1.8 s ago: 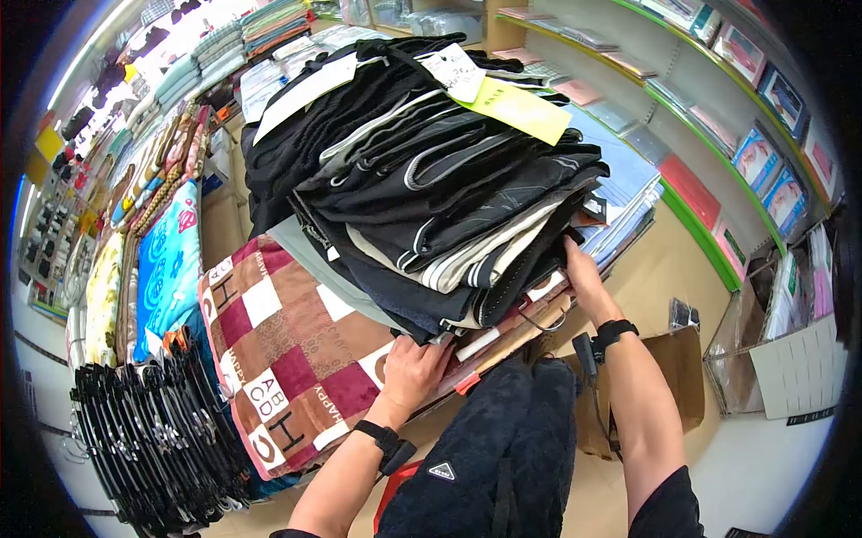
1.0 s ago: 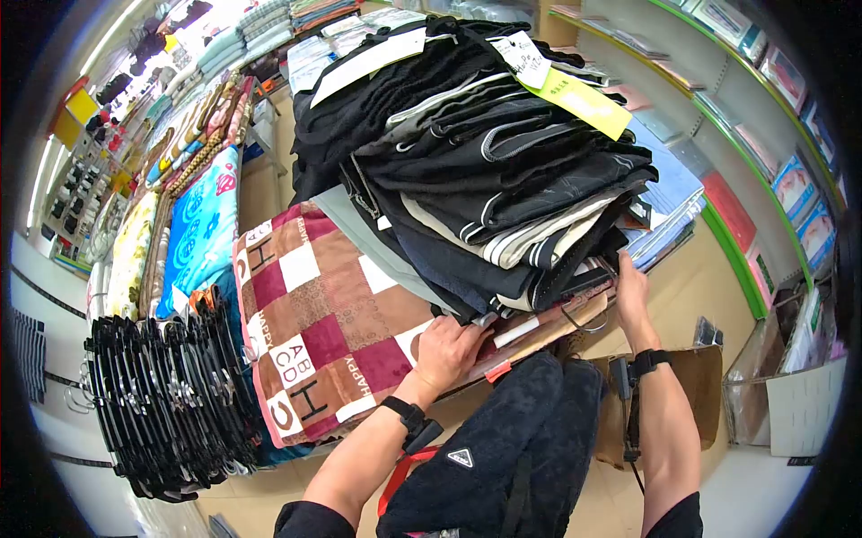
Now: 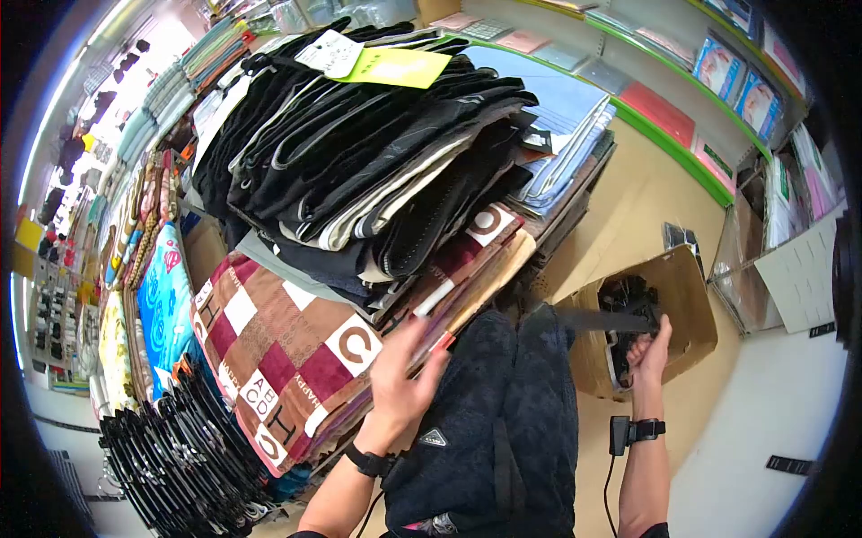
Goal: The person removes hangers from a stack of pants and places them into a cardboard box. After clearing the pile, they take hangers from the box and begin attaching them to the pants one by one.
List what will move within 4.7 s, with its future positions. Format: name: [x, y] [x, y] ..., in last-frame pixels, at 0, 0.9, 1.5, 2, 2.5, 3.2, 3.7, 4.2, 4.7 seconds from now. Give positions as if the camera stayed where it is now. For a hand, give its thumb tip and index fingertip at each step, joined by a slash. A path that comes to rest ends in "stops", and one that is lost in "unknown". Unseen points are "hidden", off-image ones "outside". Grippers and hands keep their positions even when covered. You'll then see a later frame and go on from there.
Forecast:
brown cardboard box of hangers: [644, 312] [661, 318] [659, 320] [655, 321] [649, 325] [656, 337] [660, 404] outside outside
left hand: [438, 351]/[419, 322] [346, 271]/[380, 268] [343, 274]/[374, 283] [338, 280]/[368, 288] [353, 313]/[372, 311] [369, 378]/[360, 362] [378, 379]/[370, 362] [392, 384]/[384, 363] [392, 376]/[379, 356]
right hand: [667, 317]/[650, 342] [606, 386]/[616, 385] [606, 384]/[617, 385] [606, 382]/[617, 384] [608, 384]/[619, 384] [613, 398]/[621, 400] [622, 485]/[628, 487] outside outside

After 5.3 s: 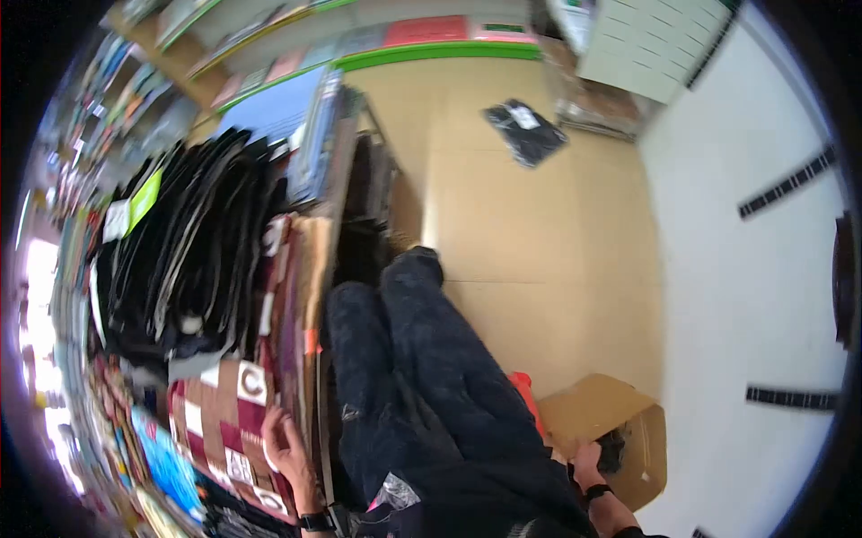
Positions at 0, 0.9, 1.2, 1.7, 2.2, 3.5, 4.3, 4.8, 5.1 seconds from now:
brown cardboard box of hangers: [609, 433] hidden hidden hidden hidden [582, 518] stops
left hand: [290, 422]/[282, 411] [462, 530]/[463, 524] [497, 528]/[500, 521] [515, 518]/[521, 512] [469, 525]/[478, 521] [512, 505]/[512, 496] [526, 497]/[516, 491] [516, 493]/[516, 480] [518, 496]/[517, 482]
right hand: [578, 435]/[573, 436] [571, 365]/[569, 370] [533, 338]/[535, 342] [517, 336]/[523, 338] [517, 349]/[524, 348] [269, 466]/[241, 454] [273, 455]/[245, 449] [269, 457]/[258, 445] [263, 477]/[262, 460]

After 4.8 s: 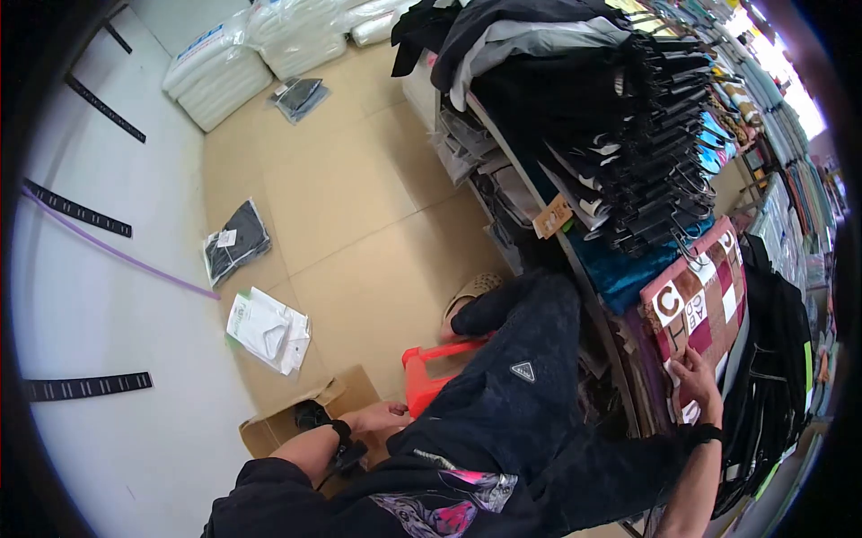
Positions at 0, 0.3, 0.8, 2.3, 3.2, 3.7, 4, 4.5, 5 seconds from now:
brown cardboard box of hangers: [310, 420] [310, 420] [310, 420] [328, 330] [394, 178] [398, 189] [403, 192] [400, 215] [408, 212]
left hand: [413, 421]/[409, 410] [409, 422]/[409, 412] [353, 424]/[353, 418] [346, 337]/[354, 324] [412, 206]/[417, 213] [382, 270]/[366, 278] [403, 282]/[387, 292] [406, 315]/[396, 301] [409, 288]/[400, 282]
right hand: [674, 360]/[680, 350] [679, 343]/[679, 352] [663, 338]/[670, 338] unknown

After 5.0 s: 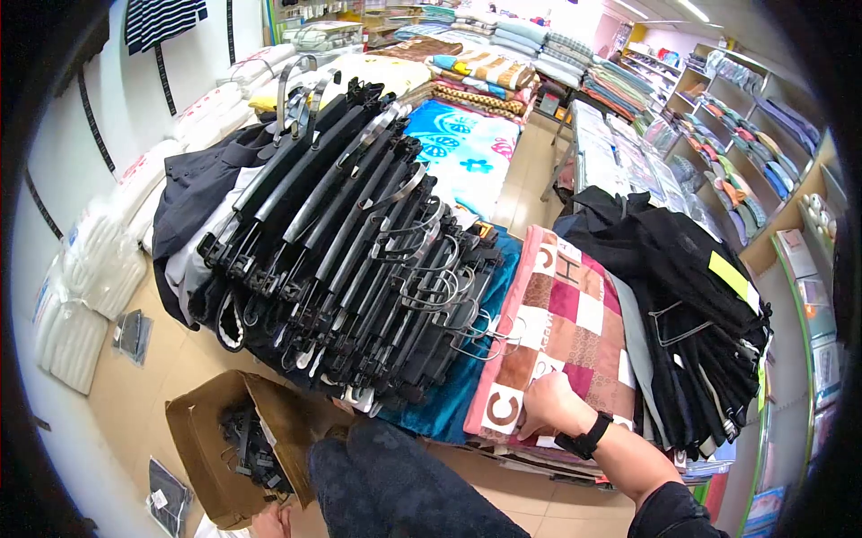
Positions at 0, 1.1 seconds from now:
brown cardboard box of hangers: [245, 447] [229, 401]
left hand: [288, 509]/[282, 504] [287, 419]/[278, 425]

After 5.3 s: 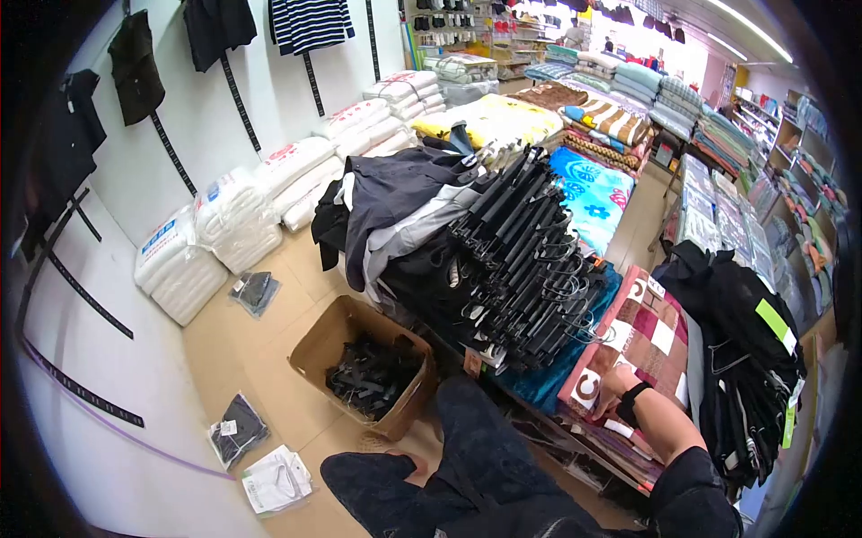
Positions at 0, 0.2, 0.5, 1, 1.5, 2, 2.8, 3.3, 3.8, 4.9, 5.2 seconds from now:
brown cardboard box of hangers: [364, 366] [364, 366] [364, 366] [361, 358] [363, 364] [358, 347] stops

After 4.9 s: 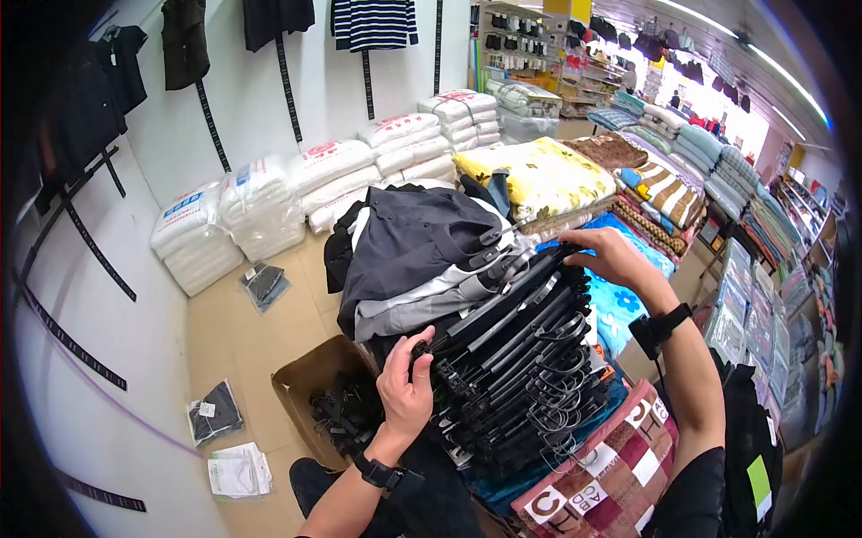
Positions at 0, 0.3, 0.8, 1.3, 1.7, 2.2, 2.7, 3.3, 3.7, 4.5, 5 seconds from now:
black clip hanger: [493, 301] [499, 297] [363, 339] [302, 434] [316, 428] hidden hidden hidden hidden hidden hidden
left hand: [429, 352]/[424, 334] [423, 354]/[420, 333] [282, 396]/[307, 381] [288, 449]/[301, 453] [316, 445]/[325, 447] [354, 452]/[357, 448] [444, 386]/[437, 351] [445, 373]/[450, 353] [448, 367]/[442, 349] [444, 365]/[436, 350] [442, 357]/[432, 340]
right hand: [570, 262]/[562, 239] [591, 262]/[587, 229] [549, 308]/[556, 261] [540, 314]/[555, 276] [546, 311]/[552, 287] [548, 312]/[552, 300] [540, 323]/[568, 289] [539, 355]/[559, 333] [544, 354]/[555, 343] [570, 273]/[564, 255] [570, 272]/[569, 258]

